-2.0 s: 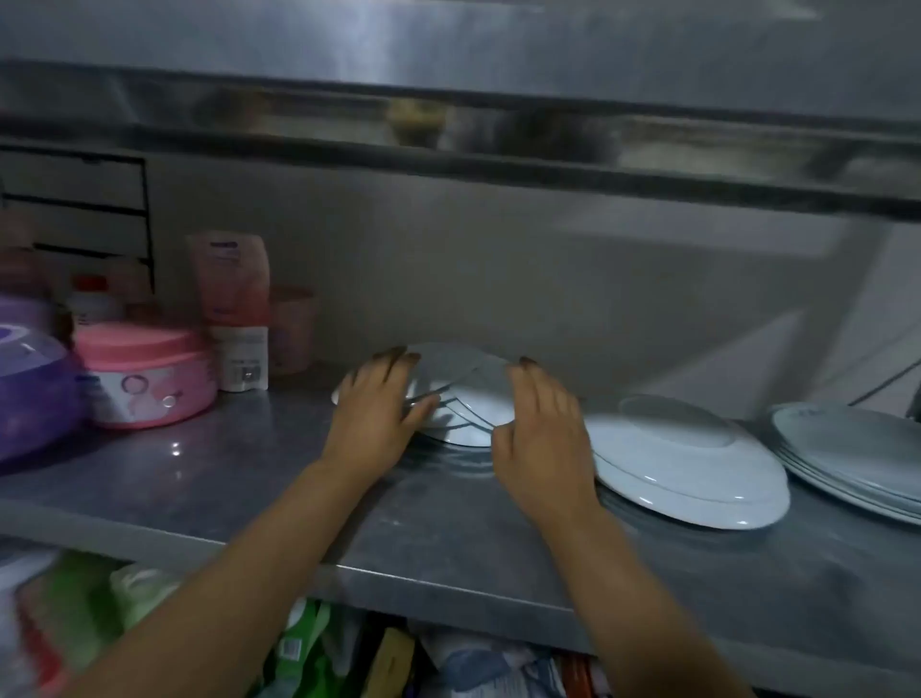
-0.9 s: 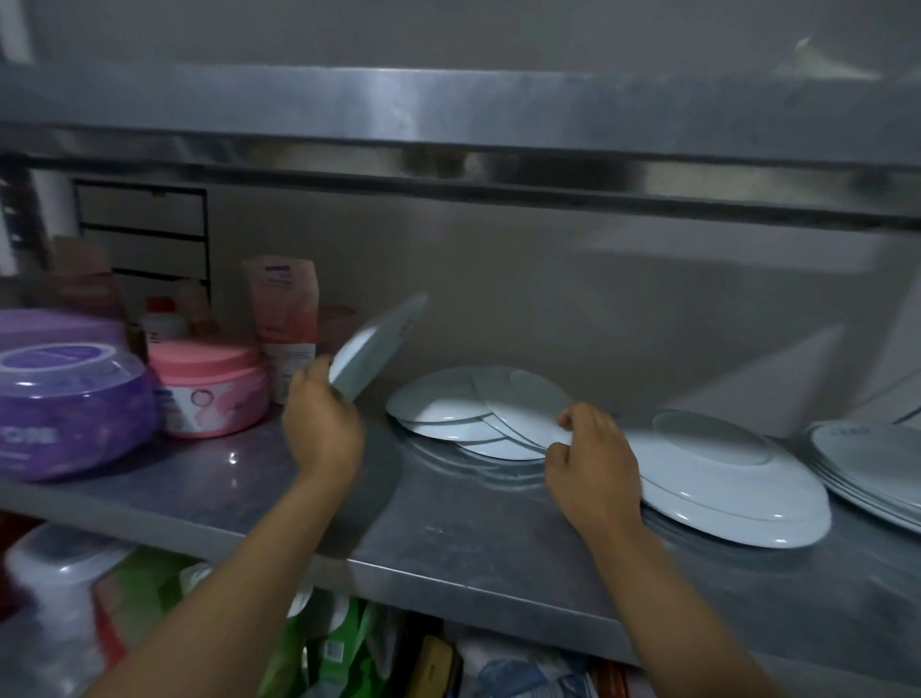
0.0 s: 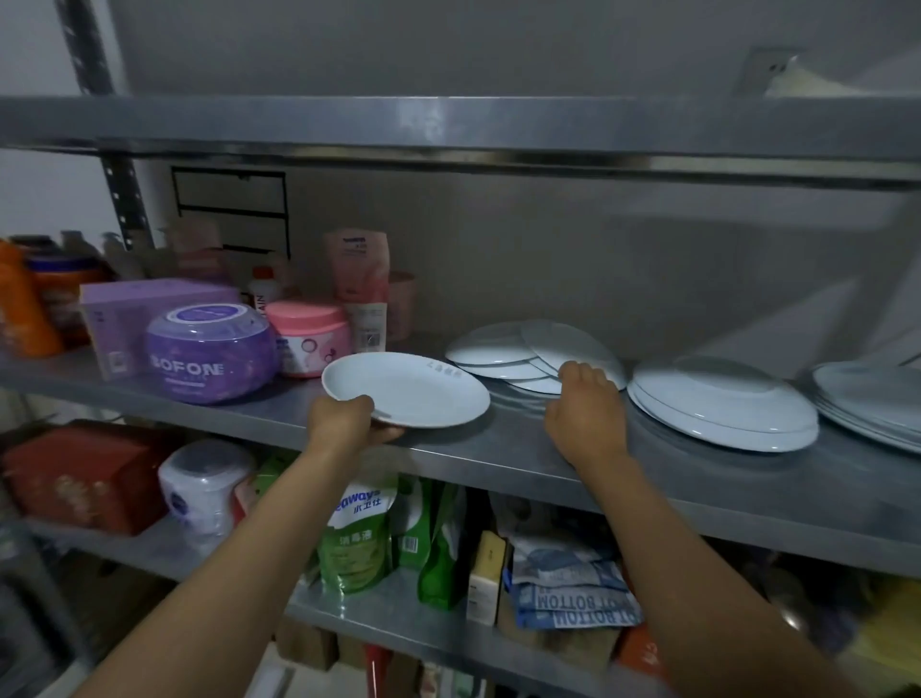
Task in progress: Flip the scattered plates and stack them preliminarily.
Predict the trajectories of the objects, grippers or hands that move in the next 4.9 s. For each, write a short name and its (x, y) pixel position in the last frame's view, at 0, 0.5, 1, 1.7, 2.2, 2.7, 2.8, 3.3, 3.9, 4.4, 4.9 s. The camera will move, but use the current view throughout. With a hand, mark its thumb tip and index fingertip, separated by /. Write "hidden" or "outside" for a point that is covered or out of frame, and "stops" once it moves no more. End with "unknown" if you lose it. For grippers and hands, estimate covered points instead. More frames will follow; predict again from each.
small white plate: (571, 350) (571, 350) (571, 350) (581, 357) (594, 333) (609, 306) (613, 309) (634, 414) (617, 434) (618, 424) (618, 424)
large white plate: (489, 344) (489, 344) (489, 344) (489, 344) (489, 344) (489, 344) (489, 344) (489, 344) (489, 344) (489, 344) (530, 336)
left hand: (370, 410)/(356, 398) (370, 399)/(308, 373) (561, 359)/(555, 316) (565, 382)/(575, 347) (524, 330)/(539, 322) (549, 321)/(546, 321) (554, 329)/(549, 330) (534, 347)/(516, 351) (542, 392)/(538, 371) (522, 365)/(517, 341) (532, 365)/(518, 329)
right hand: (567, 410)/(567, 392) (575, 416)/(574, 396) (626, 420)/(614, 397) (630, 419)/(632, 392) (631, 429)/(635, 403) (615, 406)/(619, 345) (652, 401)/(625, 358) (696, 526)/(661, 488) (652, 485)/(623, 455) (605, 371)/(593, 351) (581, 365)/(570, 345)

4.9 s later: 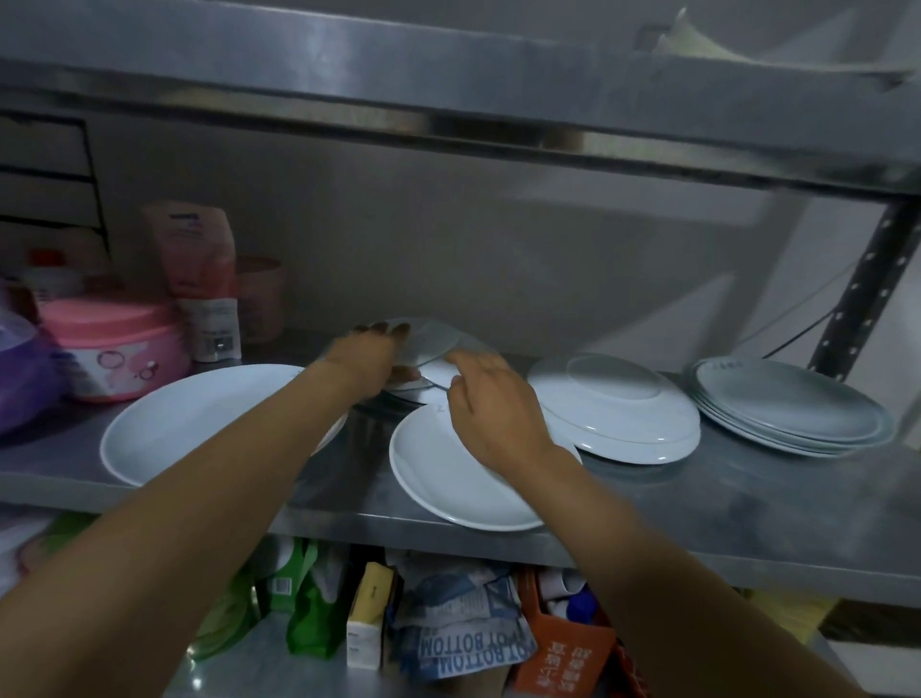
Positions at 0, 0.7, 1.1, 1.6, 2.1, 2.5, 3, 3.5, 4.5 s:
large white plate: (410, 341) (395, 323) (407, 275) (290, 294) (212, 400) (233, 418) (187, 420) stops
small white plate: (453, 366) (453, 366) (453, 366) (453, 366) (453, 366) (453, 366) (453, 366) (453, 366) (486, 336)
left hand: (416, 373)/(402, 330) (349, 382)/(355, 350) (344, 301)/(356, 272) (198, 336)/(209, 309) (38, 362)/(33, 329) (68, 412)/(88, 332) (288, 386)/(322, 321) (452, 392)/(465, 343) (412, 368)/(437, 345)
right hand: (461, 379)/(450, 354) (480, 393)/(462, 359) (450, 388)/(437, 349) (371, 419)/(327, 380) (273, 490)/(235, 472) (236, 504)/(203, 483) (384, 414)/(367, 366) (545, 398)/(524, 359) (569, 410)/(554, 380)

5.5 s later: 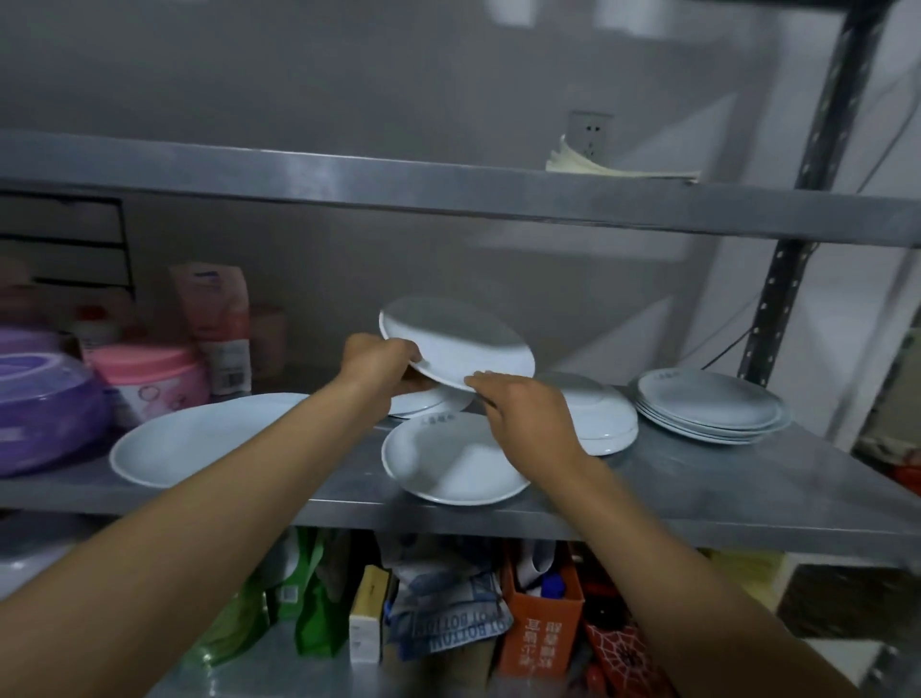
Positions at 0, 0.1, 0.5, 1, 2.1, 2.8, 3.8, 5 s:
small white plate: (456, 343) (457, 357) (468, 435) (458, 461) stops
large white plate: (416, 399) (416, 399) (416, 399) (416, 399) (403, 384) (396, 358) (287, 349) (248, 417)
left hand: (418, 359)/(415, 355) (409, 351)/(407, 367) (374, 367)/(370, 382) (378, 411)/(378, 396) (390, 419)/(400, 374) (369, 394)/(378, 375) (232, 356)/(235, 361) (238, 408)/(230, 412)
right hand: (491, 398)/(469, 384) (491, 406)/(478, 412) (531, 490)/(523, 493) (515, 506)/(504, 515) (482, 403)/(464, 396) (467, 410)/(448, 379) (362, 413)/(322, 394) (326, 434)/(303, 429)

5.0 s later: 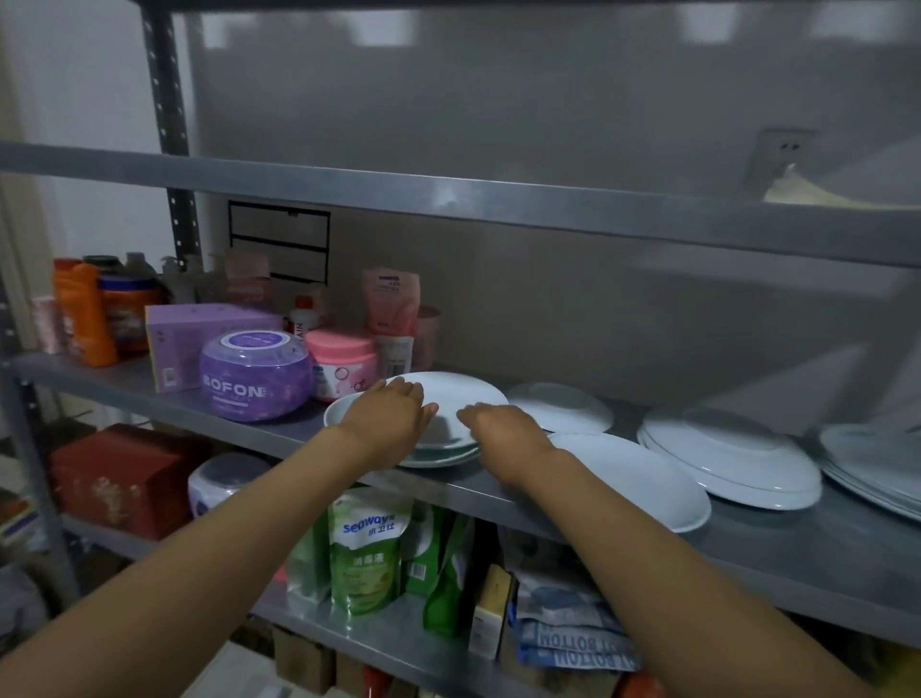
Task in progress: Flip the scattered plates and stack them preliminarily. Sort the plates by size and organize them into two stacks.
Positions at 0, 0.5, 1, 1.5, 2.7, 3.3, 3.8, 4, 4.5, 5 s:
large white plate: (439, 407) (409, 402) stops
small white plate: (558, 407) (558, 407) (558, 407) (583, 412) (609, 333) (624, 402) (609, 441) (614, 446) (623, 455) (616, 451)
left hand: (429, 398)/(417, 400) (526, 406)/(534, 364) (556, 419)/(571, 382) (571, 430)/(561, 412) (556, 346)/(556, 329) (547, 388)/(535, 386) (547, 397)/(551, 389) (560, 409)/(565, 410) (631, 436)/(635, 415) (765, 479)/(767, 437)
right hand: (493, 434)/(471, 425) (637, 421)/(611, 394) (655, 427)/(626, 401) (648, 428)/(629, 412) (638, 405)/(628, 352) (671, 449)/(651, 455) (657, 486)/(645, 494) (651, 494)/(623, 498) (714, 480)/(689, 443) (850, 526)/(848, 466)

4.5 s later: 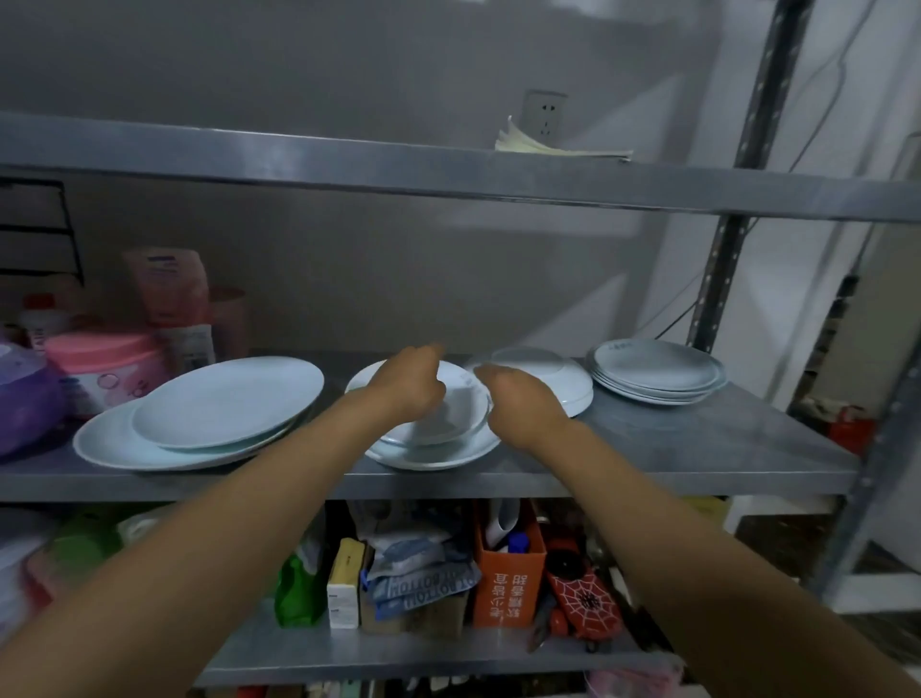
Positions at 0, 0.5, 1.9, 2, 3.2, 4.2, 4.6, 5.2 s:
large white plate: (543, 374) (543, 374) (533, 372) (533, 370) (481, 287) (253, 386) (267, 392) (196, 412)
left hand: (429, 384)/(434, 364) (542, 397)/(543, 362) (545, 389)/(535, 378) (540, 383)/(532, 375) (468, 302)/(475, 293) (27, 337)/(10, 328) (98, 346)/(89, 319) (385, 355)/(382, 320)
right hand: (501, 407)/(481, 379) (602, 419)/(598, 373) (598, 420)/(616, 387) (599, 420)/(615, 386) (558, 404)/(574, 353) (266, 422)/(240, 432) (261, 441)/(242, 453) (466, 397)/(438, 369)

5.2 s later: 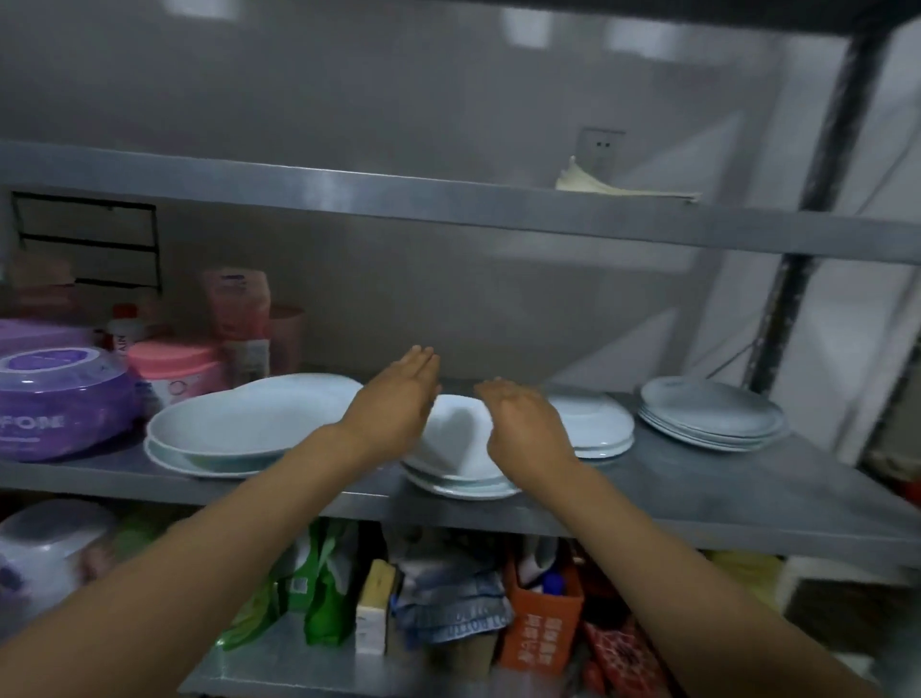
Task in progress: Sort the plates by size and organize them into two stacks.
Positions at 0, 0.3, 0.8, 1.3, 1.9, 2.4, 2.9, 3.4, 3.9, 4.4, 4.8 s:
large white plate: (587, 419) (587, 419) (576, 409) (582, 407) (609, 381) (619, 340) (525, 344) (479, 413) (467, 405) (324, 380) (288, 391)
left hand: (435, 381)/(432, 346) (577, 423)/(576, 388) (612, 456)/(587, 412) (596, 432)/(608, 397) (560, 389)/(591, 372) (555, 359)/(586, 323) (480, 369)/(470, 338) (410, 373)/(382, 359) (369, 390)/(377, 368) (248, 392)/(255, 362) (219, 415)/(222, 391)
right hand: (513, 428)/(485, 398) (649, 476)/(651, 450) (637, 463)/(654, 429) (643, 463)/(648, 437) (646, 465)/(645, 445) (650, 465)/(656, 441) (575, 447)/(567, 386) (542, 464)/(514, 453) (529, 463)/(503, 455) (389, 421)/(364, 424) (357, 414)/(337, 420)

